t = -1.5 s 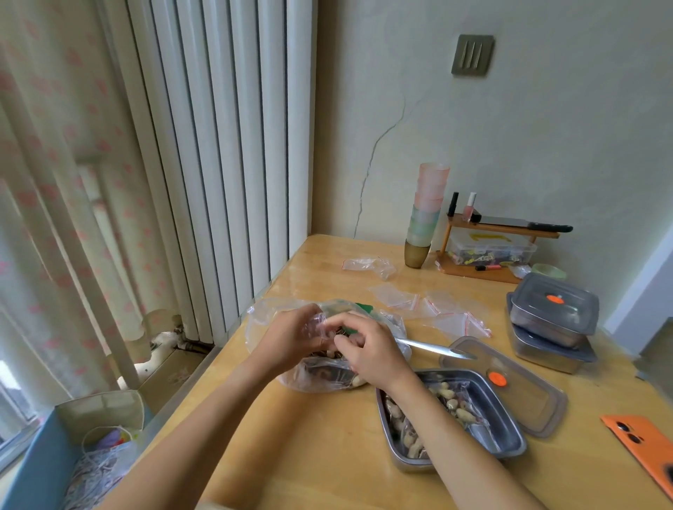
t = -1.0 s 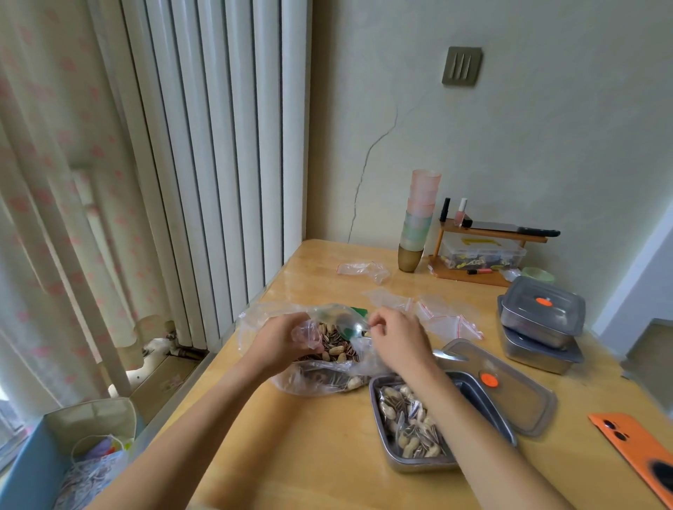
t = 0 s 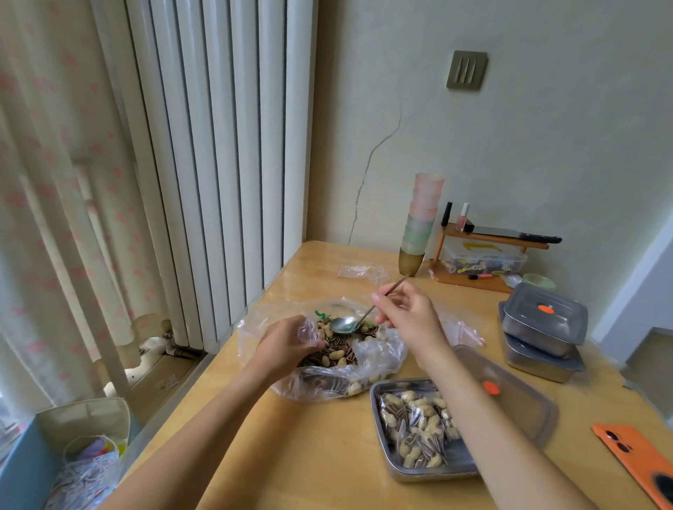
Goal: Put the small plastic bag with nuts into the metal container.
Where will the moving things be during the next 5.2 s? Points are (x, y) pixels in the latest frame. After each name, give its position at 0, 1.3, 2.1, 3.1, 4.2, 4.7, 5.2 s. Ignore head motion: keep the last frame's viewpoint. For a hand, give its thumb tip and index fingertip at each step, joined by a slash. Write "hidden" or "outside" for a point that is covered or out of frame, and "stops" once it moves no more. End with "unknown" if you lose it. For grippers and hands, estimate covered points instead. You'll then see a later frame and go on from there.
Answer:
small clear zip bag for nuts: (309, 333) (297, 328) (291, 327) (326, 333) (339, 328) stops
long metal spoon: (368, 311) (375, 314) (361, 309) (391, 305) (398, 293) (374, 279) (371, 275)
left hand: (326, 342)/(304, 342) (305, 332)/(293, 331) (286, 336)/(284, 340) (319, 336)/(321, 327) (356, 348)/(338, 333) (365, 344)/(340, 335) (369, 348)/(337, 343)
right hand: (374, 297)/(379, 295) (376, 297)/(370, 324) (359, 302)/(356, 330) (389, 295)/(382, 315) (403, 272)/(398, 292) (364, 263)/(369, 277) (362, 264)/(367, 280)

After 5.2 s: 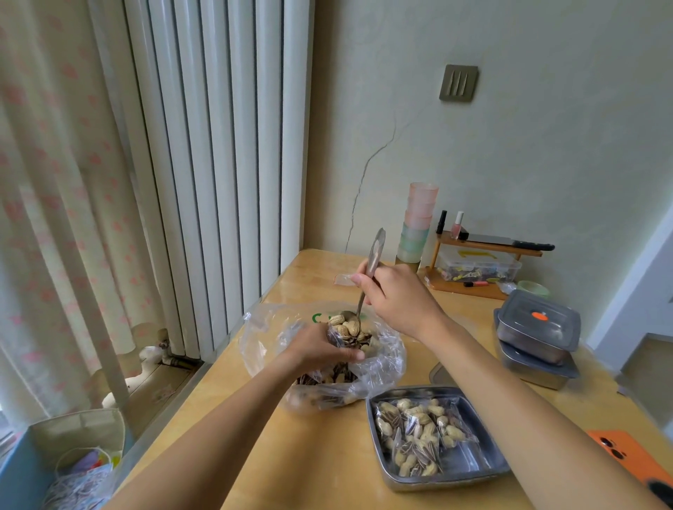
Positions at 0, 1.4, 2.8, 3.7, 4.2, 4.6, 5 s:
small clear zip bag for nuts: (339, 340) (338, 336) (300, 319) (298, 326) (304, 326) (326, 337) (332, 337)
long metal spoon: (366, 284) (363, 287) (377, 305) (346, 320) (369, 323) (400, 306) (389, 294)
left hand: (365, 357)/(333, 352) (364, 347)/(337, 350) (319, 311)/(306, 315) (318, 320)/(310, 332) (324, 322)/(312, 329) (338, 339)/(326, 340) (347, 345)/(332, 345)
right hand: (356, 273)/(362, 288) (354, 272)/(360, 282) (368, 295)/(374, 301) (342, 314)/(342, 330) (373, 314)/(367, 322) (415, 290)/(401, 304) (393, 276)/(386, 295)

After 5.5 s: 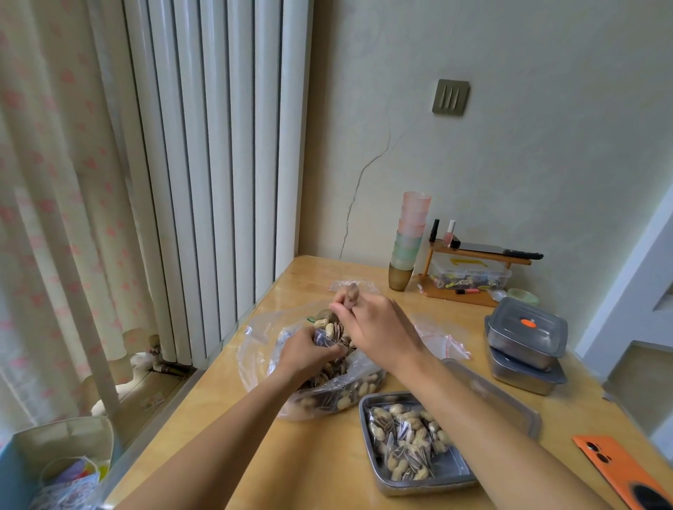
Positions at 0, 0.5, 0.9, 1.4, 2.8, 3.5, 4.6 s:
small clear zip bag for nuts: (325, 342) (324, 341) (316, 340) (302, 330) (324, 341) (325, 346) (331, 342)
long metal spoon: (343, 311) (345, 310) (379, 297) (352, 328) (356, 304) (350, 310) (372, 341)
left hand: (343, 348)/(322, 347) (345, 345)/(328, 346) (338, 343)/(324, 340) (326, 328)/(314, 328) (344, 344)/(333, 343) (345, 345)/(333, 338) (353, 344)/(329, 317)
right hand: (336, 300)/(342, 307) (345, 296)/(348, 303) (389, 280)/(381, 302) (349, 314)/(351, 328) (361, 288)/(356, 304) (354, 295)/(353, 305) (373, 322)/(375, 325)

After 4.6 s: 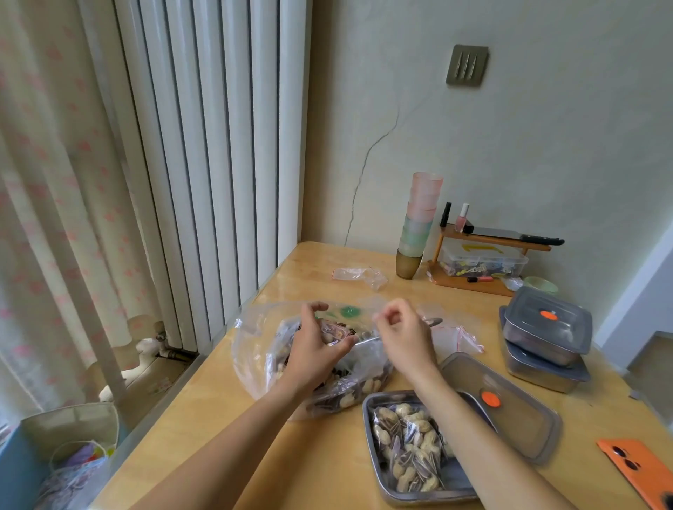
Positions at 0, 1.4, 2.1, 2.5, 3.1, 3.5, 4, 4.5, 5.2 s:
long metal spoon: (376, 338) (405, 320) stops
left hand: (356, 338)/(330, 309) (329, 332)/(322, 310) (330, 321)/(321, 309) (340, 325)/(337, 331) (340, 330)/(338, 333) stops
right hand: (378, 315)/(381, 319) (345, 329)/(342, 333) (345, 326)/(349, 330) stops

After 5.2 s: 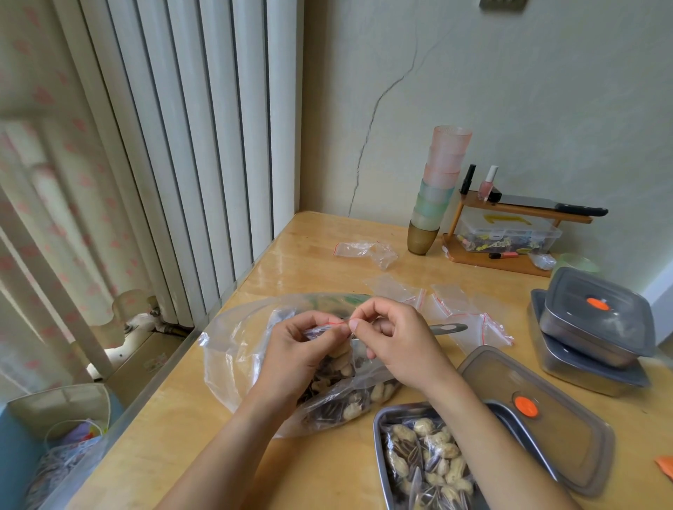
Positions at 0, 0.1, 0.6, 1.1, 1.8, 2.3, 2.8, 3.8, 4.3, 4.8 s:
small clear zip bag for nuts: (334, 348) (335, 348) (338, 348) (338, 339) (338, 338) (341, 337) (340, 326) (338, 329) stops
left hand: (345, 329)/(344, 333) (346, 327)/(346, 332) (338, 323)/(340, 331) (353, 328)/(352, 323) (350, 328)/(349, 323) (341, 324)/(342, 327) (353, 327)/(353, 318) (354, 331)/(344, 318) (356, 337)/(350, 322) (357, 339)/(352, 325)

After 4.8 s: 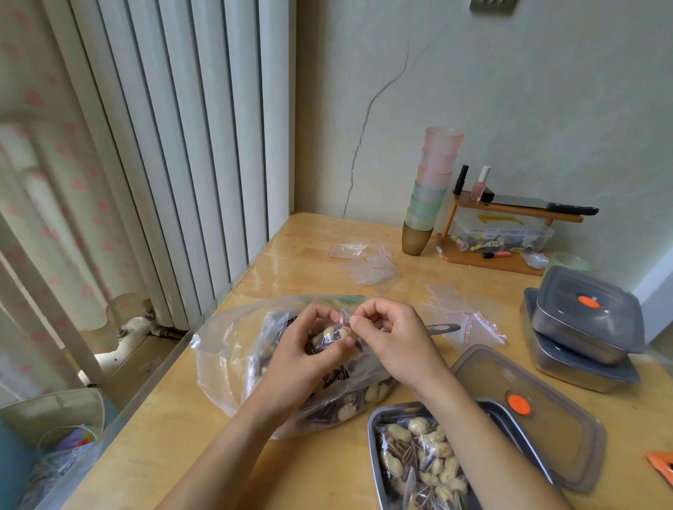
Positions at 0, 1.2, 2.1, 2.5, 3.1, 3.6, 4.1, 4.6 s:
small clear zip bag for nuts: (333, 333) (335, 340) (329, 326) (347, 325) (452, 444) (479, 478) (471, 501) (496, 499)
left hand: (351, 340)/(345, 325) (357, 346)/(351, 330) (340, 322)/(324, 289) (356, 329)/(352, 310) (443, 401)/(431, 419) outside/(458, 484) outside/(448, 486) outside/(484, 420)
right hand: (353, 320)/(352, 327) (353, 318)/(352, 324) (354, 309)/(340, 311) (360, 320)/(351, 300) (469, 438)/(454, 417) (524, 484)/(471, 447) outside/(480, 500) (520, 389)/(523, 394)

